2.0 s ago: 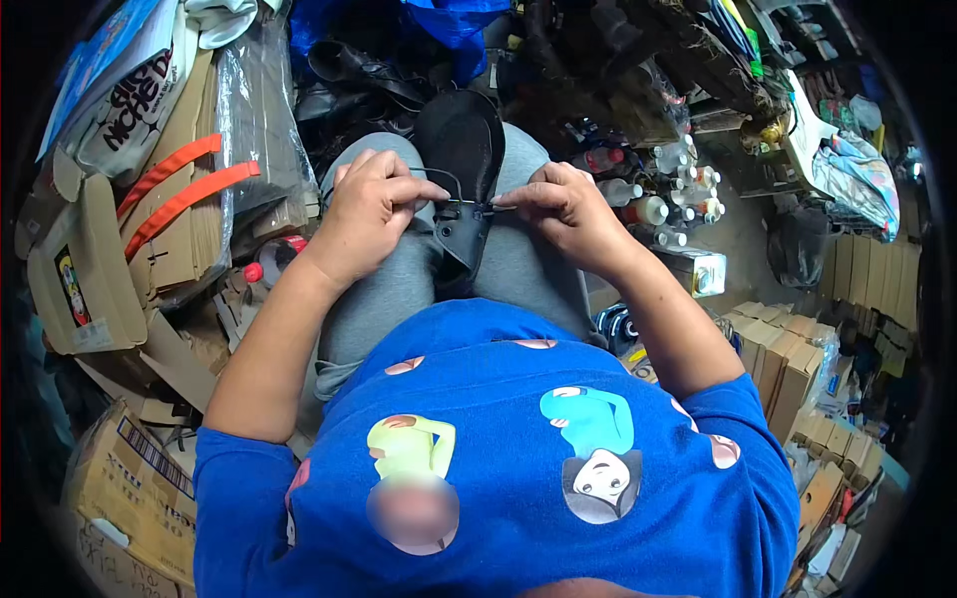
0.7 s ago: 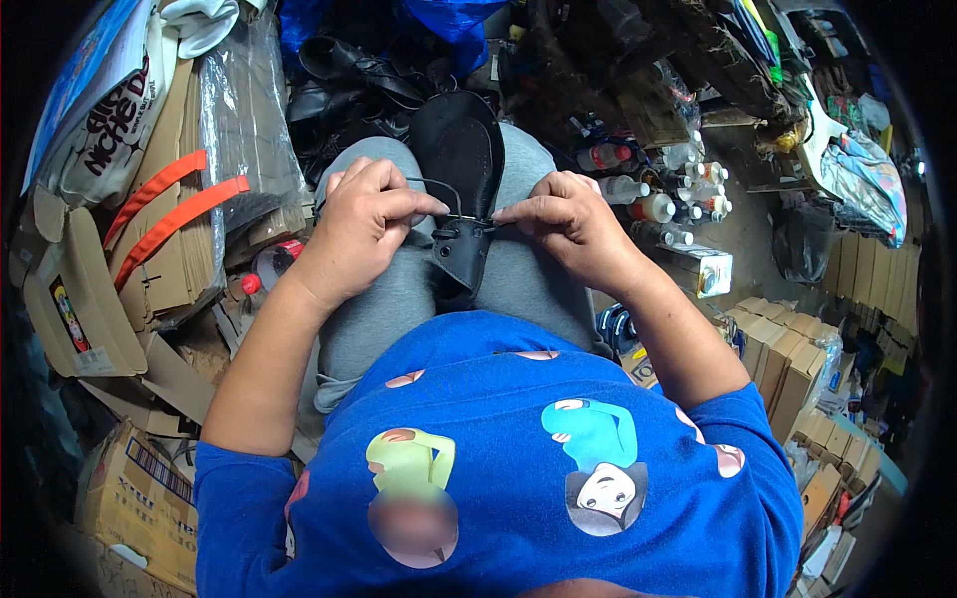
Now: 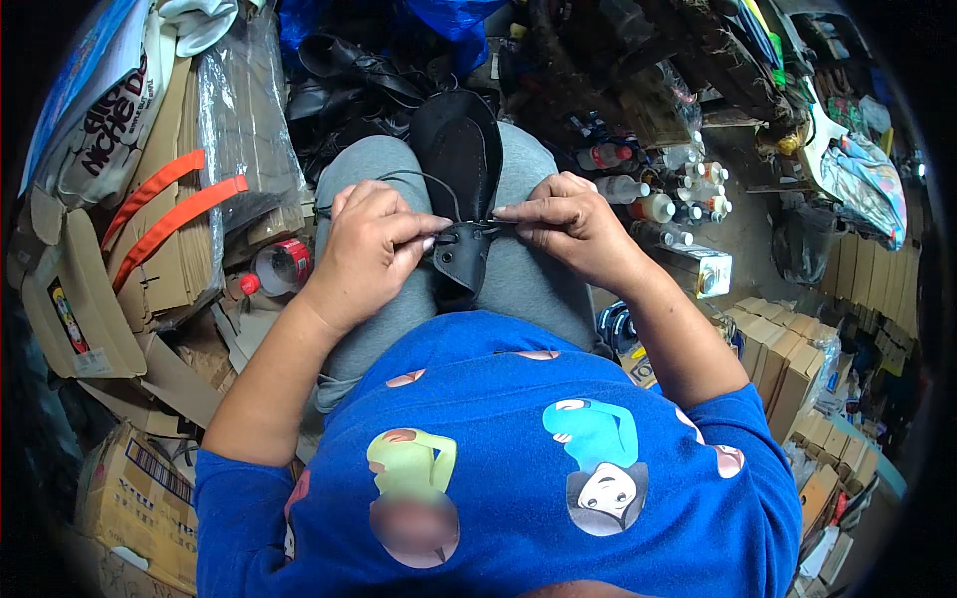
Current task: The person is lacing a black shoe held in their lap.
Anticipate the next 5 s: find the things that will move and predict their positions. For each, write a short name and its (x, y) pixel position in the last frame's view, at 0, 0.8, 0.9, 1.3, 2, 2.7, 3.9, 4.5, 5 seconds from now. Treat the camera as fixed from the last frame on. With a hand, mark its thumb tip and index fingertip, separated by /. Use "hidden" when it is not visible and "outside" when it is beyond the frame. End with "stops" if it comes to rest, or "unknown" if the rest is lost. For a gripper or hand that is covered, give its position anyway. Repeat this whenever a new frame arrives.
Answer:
black leather shoe: (461, 200) (456, 190) (458, 192) (455, 190) (454, 184) (453, 180) (461, 169) (461, 175) (455, 180)
thin black lace: (471, 224) (473, 218) (476, 222) (472, 217) (479, 214) (489, 213) (518, 191) (505, 202) (465, 207)
left hand: (416, 247)/(439, 226) (424, 219)/(450, 210) (422, 232)/(447, 220) (434, 222)/(448, 204) (427, 220)/(427, 211) (422, 208)/(436, 204) (497, 229)/(461, 200) (460, 204)/(443, 199) (421, 210)/(434, 202)
right hand: (522, 239)/(502, 222) (524, 232)/(496, 211) (528, 231)/(499, 214) (507, 231)/(495, 207) (516, 214)/(527, 207) (539, 232)/(544, 212) (548, 141)/(543, 136) (558, 143)/(556, 131) (510, 205)/(501, 195)

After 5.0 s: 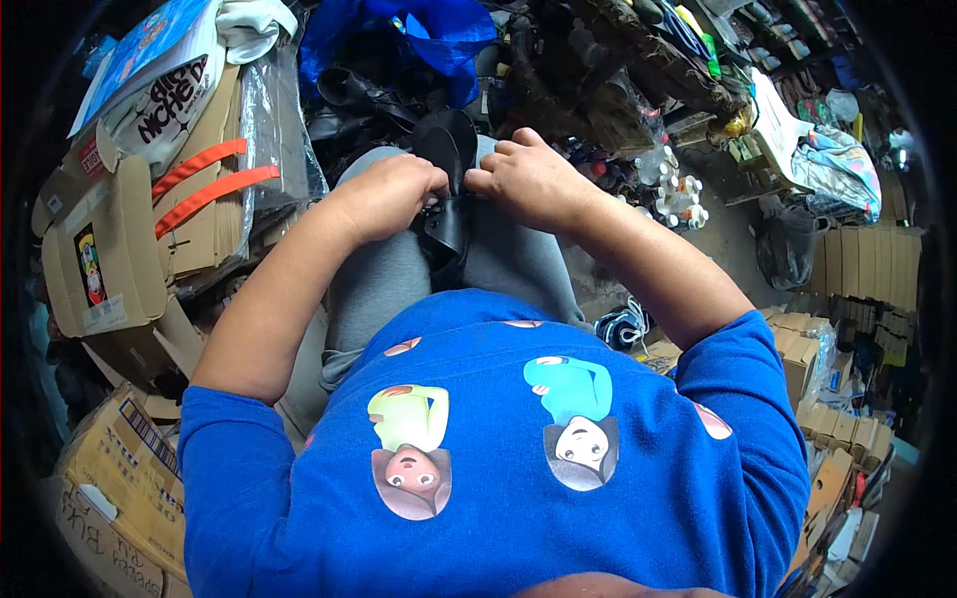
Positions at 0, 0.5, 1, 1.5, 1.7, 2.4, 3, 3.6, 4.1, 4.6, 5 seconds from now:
black leather shoe: (450, 188) (440, 191) (463, 199) (464, 193) (464, 193) (473, 201) (477, 209) stops
thin black lace: (458, 194) (442, 199) (483, 209) (454, 183) (483, 204) (485, 206) (510, 214) (504, 212) (503, 211) (494, 204) (490, 207)
left hand: (422, 199)/(432, 194) (308, 208)/(306, 203) (373, 206)/(354, 201) unknown
right hand: (495, 195)/(487, 187) (605, 165)/(605, 165) (607, 210)/(600, 206) (705, 260)/(705, 243) (627, 244)/(628, 210) (563, 230)/(566, 240) (530, 212)/(525, 199) (518, 224)/(514, 213) (527, 218)/(514, 216) (512, 216)/(509, 211) (531, 241)/(532, 226)

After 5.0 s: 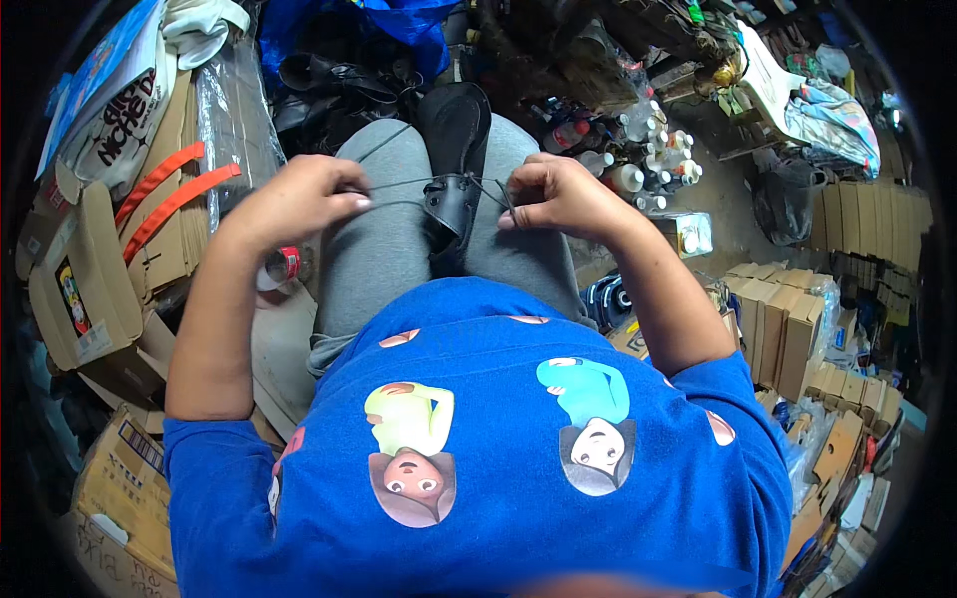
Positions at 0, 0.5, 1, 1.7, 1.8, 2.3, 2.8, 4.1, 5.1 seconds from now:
black leather shoe: (453, 173) (448, 170) (447, 171) (473, 184) (479, 182) (479, 182) (474, 184) (477, 181) (464, 181)
thin black lace: (461, 176) (457, 176) (514, 205) (514, 205) (514, 205) (506, 200) (502, 194) (497, 187) (481, 188)
left hand: (363, 201)/(360, 185) (307, 82)/(311, 128) (267, 118)/(281, 141) (472, 252)/(471, 197) (477, 249)/(479, 197) (497, 173)/(498, 143) (473, 156)/(475, 141) (470, 181)/(504, 147) (265, 96)/(294, 102)
right hand: (510, 209)/(511, 193) (596, 131)/(588, 166) (609, 185)/(596, 178) (506, 157)/(536, 144) (506, 160)/(531, 150) (516, 209)/(531, 201) (530, 194)/(520, 184) (521, 190)/(507, 180) (611, 126)/(586, 137)

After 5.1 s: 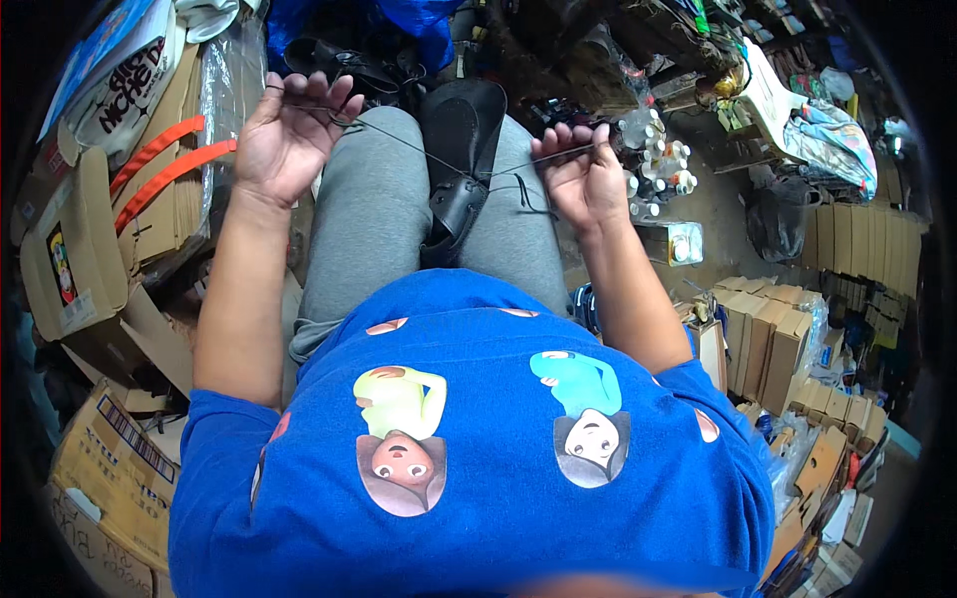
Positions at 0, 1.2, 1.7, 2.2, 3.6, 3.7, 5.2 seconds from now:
left hand: (268, 73)/(296, 80) (360, 189)/(395, 166) (425, 175)/(437, 166) (426, 174)/(440, 167) (444, 168)/(434, 163) (443, 169)/(432, 165) (433, 174)/(429, 163)
right hand: (610, 126)/(584, 136) (509, 200)/(492, 180) (532, 185)/(491, 169) (520, 175)/(489, 168) (504, 188)/(483, 162) (504, 189)/(483, 162) (500, 174)/(504, 166)

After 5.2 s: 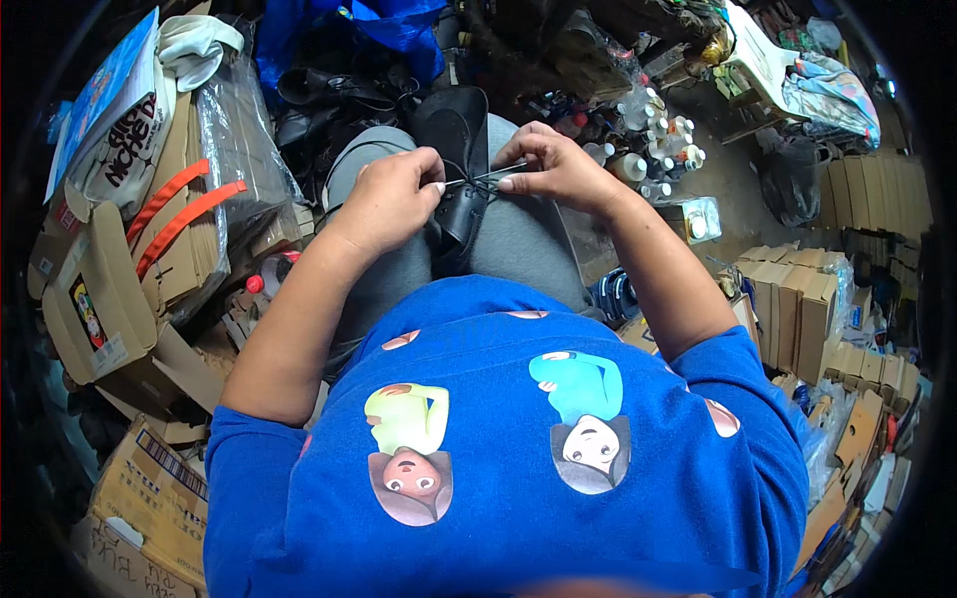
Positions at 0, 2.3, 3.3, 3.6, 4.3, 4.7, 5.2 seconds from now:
black leather shoe: (461, 173) (432, 155) (470, 171) (475, 178) stops
thin black lace: (473, 181) (452, 159) (500, 180) (505, 176) (501, 179) (497, 180) (491, 178)
right hand: (503, 176)/(505, 168) (720, 246)/(721, 231) (550, 160)/(539, 152) (530, 164)/(516, 156) (519, 183)/(508, 171) (528, 199)/(509, 186) (505, 176)/(506, 174)

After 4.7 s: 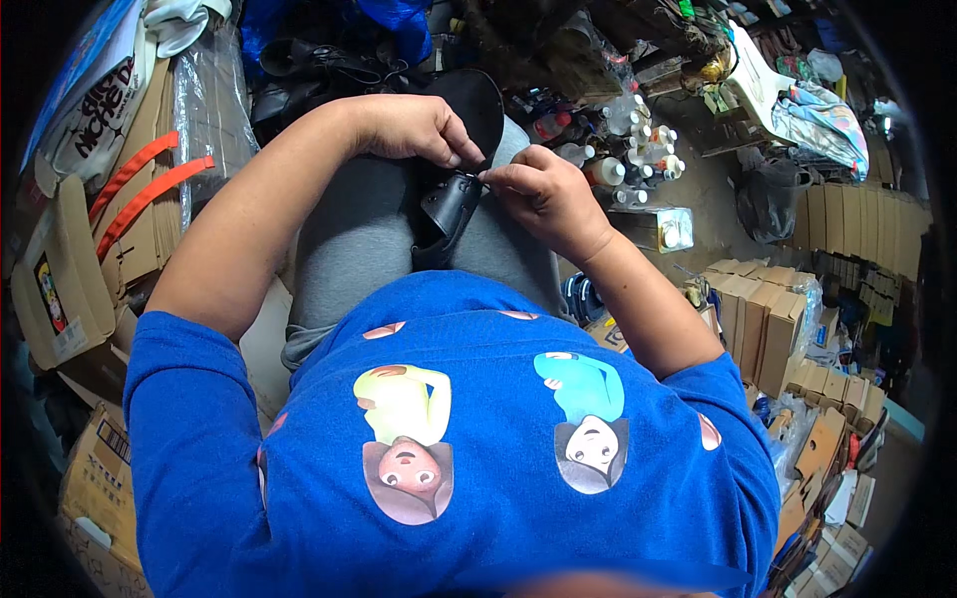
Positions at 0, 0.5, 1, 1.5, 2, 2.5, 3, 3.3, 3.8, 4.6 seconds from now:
thin black lace: (476, 175) (469, 172) (463, 170) (458, 166) (476, 174) (476, 174) (493, 187) (501, 203) (489, 193) (495, 190)
left hand: (450, 168)/(477, 161) (451, 140)/(475, 135) (367, 156)/(380, 128) (316, 74)/(319, 114) (445, 244)/(416, 161) (452, 230)/(457, 185) (484, 171)/(491, 122) (488, 172)/(493, 127) (470, 155)/(481, 138) (467, 173)/(500, 146)
right hand: (506, 196)/(488, 182) (485, 171)/(485, 169) (503, 173)/(509, 161) (591, 132)/(583, 169) (495, 153)/(496, 74) (495, 151)/(505, 131) (497, 201)/(511, 198) (528, 228)/(554, 226) (526, 201)/(508, 186) (525, 194)/(505, 180)

